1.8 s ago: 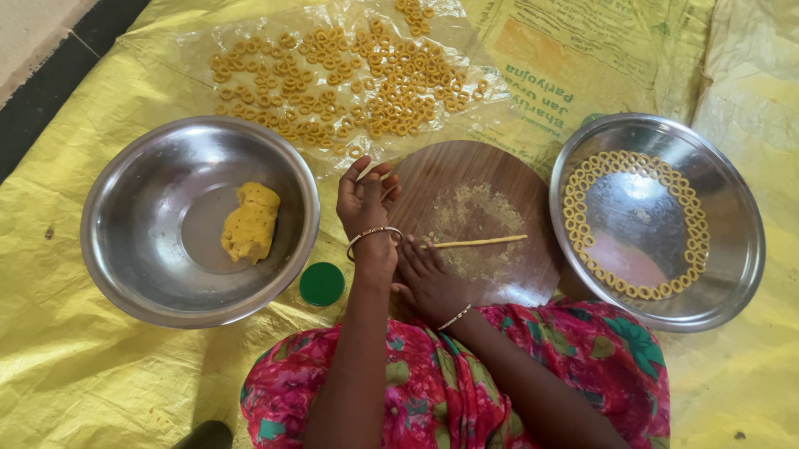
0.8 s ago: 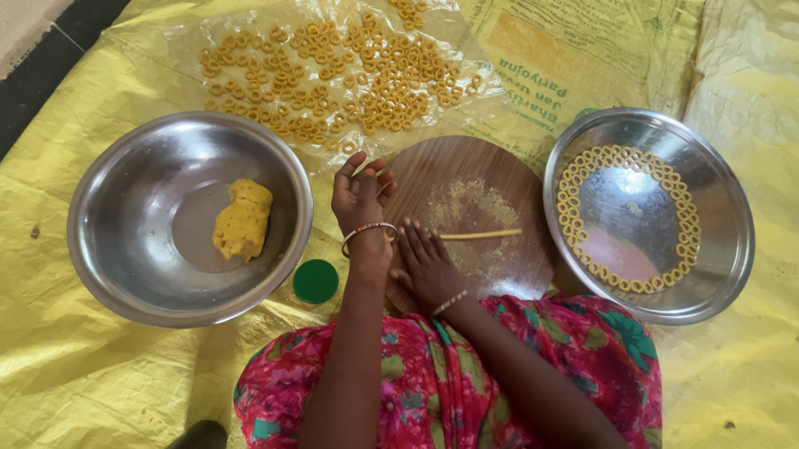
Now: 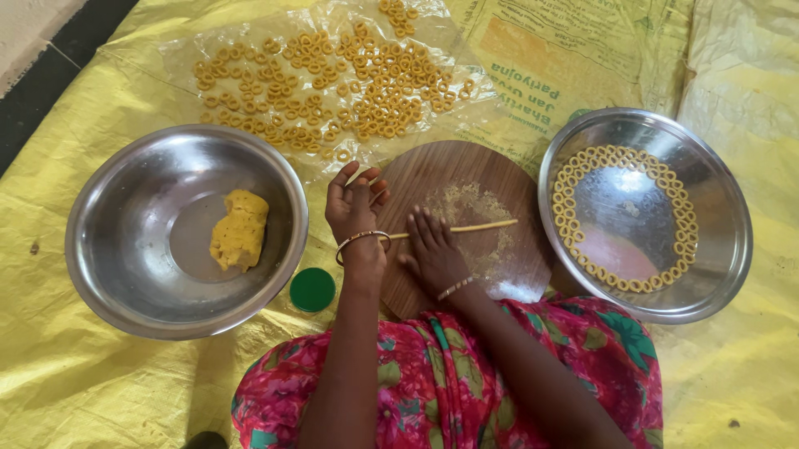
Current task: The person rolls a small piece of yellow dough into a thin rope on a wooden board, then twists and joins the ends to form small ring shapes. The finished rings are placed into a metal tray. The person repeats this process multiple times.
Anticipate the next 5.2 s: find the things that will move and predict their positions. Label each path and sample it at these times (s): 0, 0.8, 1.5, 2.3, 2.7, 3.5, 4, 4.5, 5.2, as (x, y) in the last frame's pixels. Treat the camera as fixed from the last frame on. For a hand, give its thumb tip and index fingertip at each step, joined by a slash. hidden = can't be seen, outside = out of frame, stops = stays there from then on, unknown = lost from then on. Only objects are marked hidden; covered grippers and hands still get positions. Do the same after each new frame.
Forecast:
thin yellow dough rope: (454, 229) (456, 233) (455, 246) (455, 227) (458, 244) (462, 239) (470, 238) (440, 229) (434, 229)
left hand: (362, 179)/(357, 166) (364, 179)/(358, 167) (364, 180)/(359, 167) (362, 186)/(358, 173) (365, 186)/(361, 174) (391, 241)/(392, 225) (420, 229)/(413, 224) (389, 212)/(386, 207) (373, 213)/(371, 208)
right hand: (401, 256)/(413, 216) (415, 255)/(432, 217) (434, 289)/(447, 248) (444, 241)/(467, 204) (447, 281)/(468, 244) (524, 242)/(522, 234) (530, 247)/(528, 234) (498, 236)/(493, 229) (425, 257)/(437, 221)

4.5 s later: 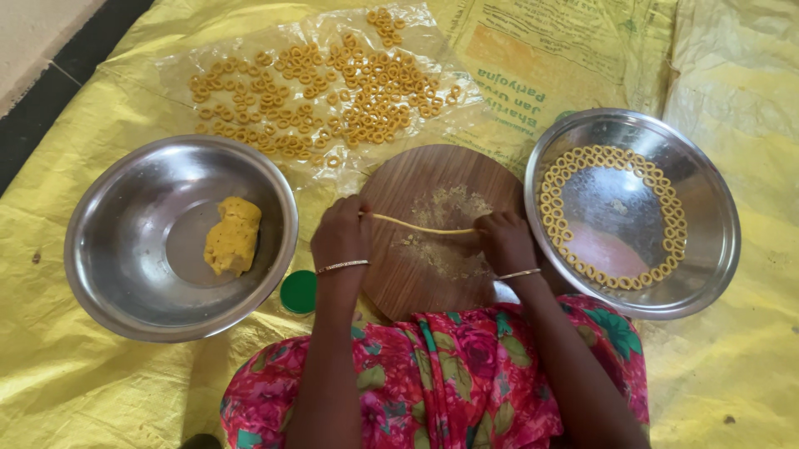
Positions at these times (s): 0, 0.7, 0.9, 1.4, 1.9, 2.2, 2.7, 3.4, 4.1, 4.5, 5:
thin yellow dough rope: (422, 229) (418, 230) (419, 232) (427, 231) (427, 230) (433, 232) (435, 233) (441, 221) (441, 227) (442, 216) (437, 235)
left hand: (368, 215)/(366, 210) (355, 216)/(352, 211) (356, 218)/(356, 209) (364, 214)/(365, 202) (367, 203)/(366, 197) stops
right hand: (482, 235)/(477, 228) (412, 258)/(424, 222) (414, 263)/(426, 228) (418, 260)/(435, 225) (425, 257)/(437, 222) (433, 262)/(445, 226) (438, 267)/(452, 233) (449, 239)/(464, 210) (458, 256)/(476, 225) (465, 231)/(488, 203) (511, 243)/(513, 231)

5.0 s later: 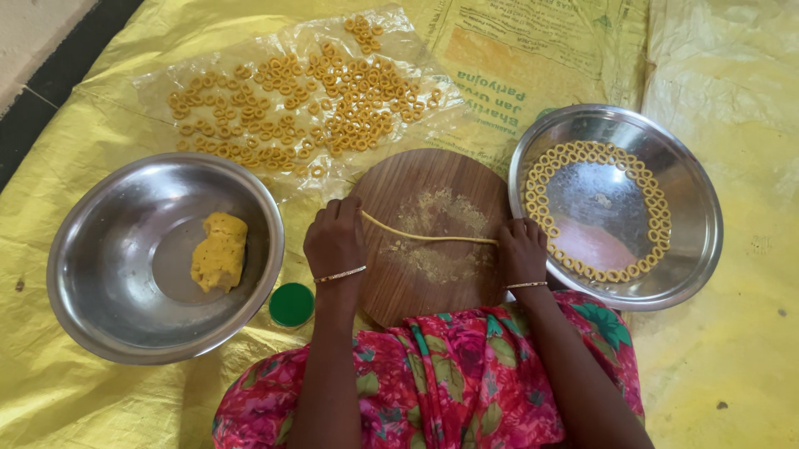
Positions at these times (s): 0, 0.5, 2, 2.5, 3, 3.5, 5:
thin yellow dough rope: (427, 238) (422, 225) (388, 238) (386, 242) (394, 245) stops
left hand: (358, 208)/(358, 202) (349, 204)/(347, 197) (305, 215)/(303, 211) (304, 212)/(302, 205) (311, 211)/(310, 207) stops
right hand: (501, 243)/(502, 230) (498, 235)/(498, 229) (428, 274)/(440, 237) (436, 275)/(448, 238) (447, 272)/(457, 236) (451, 272)/(464, 234) (469, 266)/(486, 231)

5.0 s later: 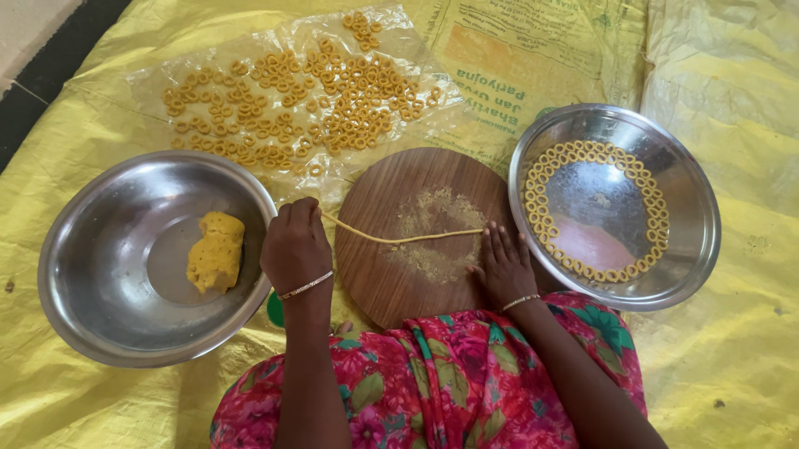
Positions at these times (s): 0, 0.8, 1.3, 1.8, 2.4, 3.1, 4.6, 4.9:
thin yellow dough rope: (402, 241) (410, 226) (413, 228) (411, 238) (406, 236) (397, 211) (409, 192) (403, 194)
left hand: (316, 209)/(315, 204) (315, 210)/(314, 206) (314, 211)/(312, 206) (312, 212)/(310, 205) (308, 214)/(305, 207) (297, 210)/(293, 203) (393, 243)/(413, 251) (418, 257)/(415, 260)
right hand: (471, 266)/(489, 231) (485, 246)/(504, 211) (491, 252)/(516, 219) (493, 254)/(516, 232) (505, 237)/(505, 226) (497, 176)/(493, 176) (419, 268)/(423, 260) (448, 270)/(447, 262)

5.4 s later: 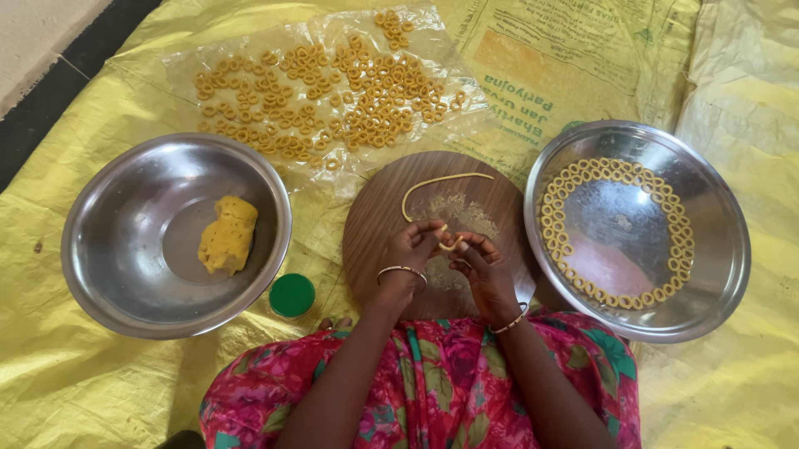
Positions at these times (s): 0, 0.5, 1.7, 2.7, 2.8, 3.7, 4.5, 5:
thin yellow dough rope: (413, 188) (422, 185) (430, 181) (429, 182) (429, 182) (428, 182) (415, 190) (413, 190)
left hand: (439, 233)/(441, 226) (441, 234)/(443, 231) (431, 229)/(427, 226) (429, 231)/(433, 233) (432, 234)/(433, 232) (430, 238)/(429, 232) (406, 253)/(410, 246) (423, 235)/(419, 235)

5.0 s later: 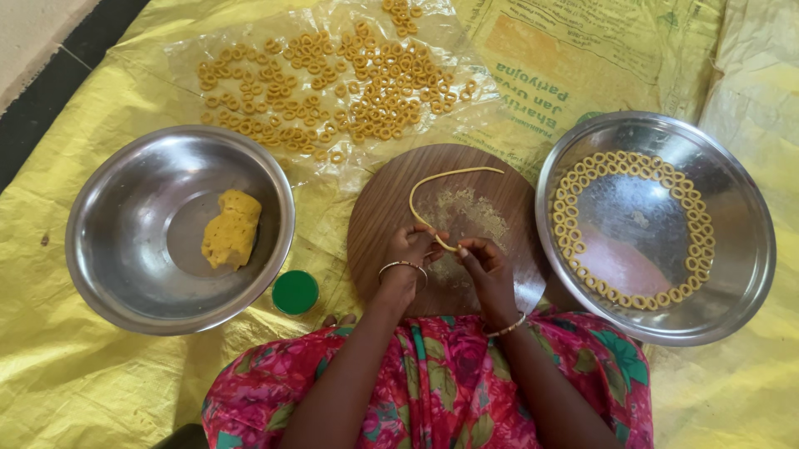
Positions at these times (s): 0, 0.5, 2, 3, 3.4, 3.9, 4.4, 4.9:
thin yellow dough rope: (421, 182) (430, 178) (443, 175) (452, 175) stops
left hand: (431, 229)/(427, 228) (439, 226)/(444, 226) (430, 223)/(429, 217) (442, 238)/(442, 237) (442, 235)/(443, 231) (439, 232)/(438, 225) (433, 229)/(434, 225) (433, 232)/(438, 243)
right hand: (459, 252)/(458, 245) (457, 240)/(456, 233) (450, 243)/(450, 232) (453, 241)/(451, 234) (456, 239)/(453, 232) (454, 240)/(451, 232) (461, 236)/(458, 225) (457, 240)/(457, 232)

